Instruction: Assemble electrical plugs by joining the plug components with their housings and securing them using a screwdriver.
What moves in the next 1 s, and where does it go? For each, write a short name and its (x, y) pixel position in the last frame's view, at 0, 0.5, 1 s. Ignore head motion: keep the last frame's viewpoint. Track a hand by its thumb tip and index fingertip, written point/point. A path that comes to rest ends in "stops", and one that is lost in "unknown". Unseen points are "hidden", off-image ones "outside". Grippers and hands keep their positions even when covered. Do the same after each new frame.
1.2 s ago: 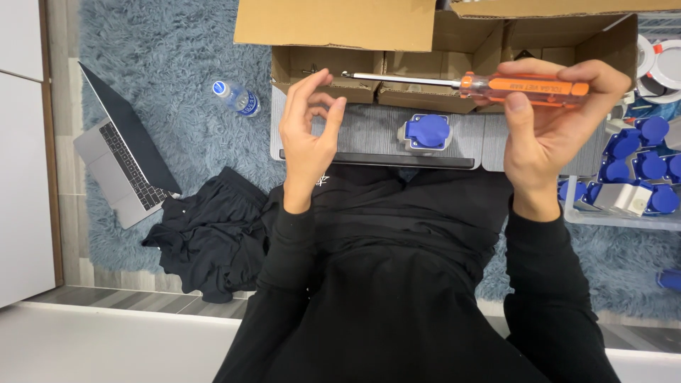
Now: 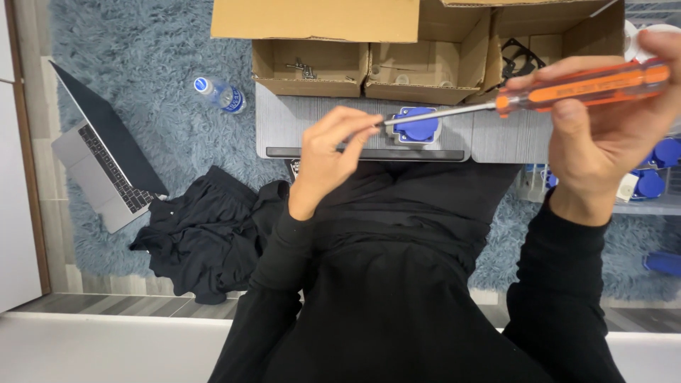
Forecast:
orange-handled screwdriver: (521, 99) (553, 114) (516, 113)
small metal screw: (380, 124) (443, 138) (433, 136)
left hand: (374, 127)/(381, 119) (417, 152)/(422, 117) (411, 144)/(421, 117)
right hand: (563, 92)/(632, 42) (592, 103)/outside (538, 113)/(617, 48)

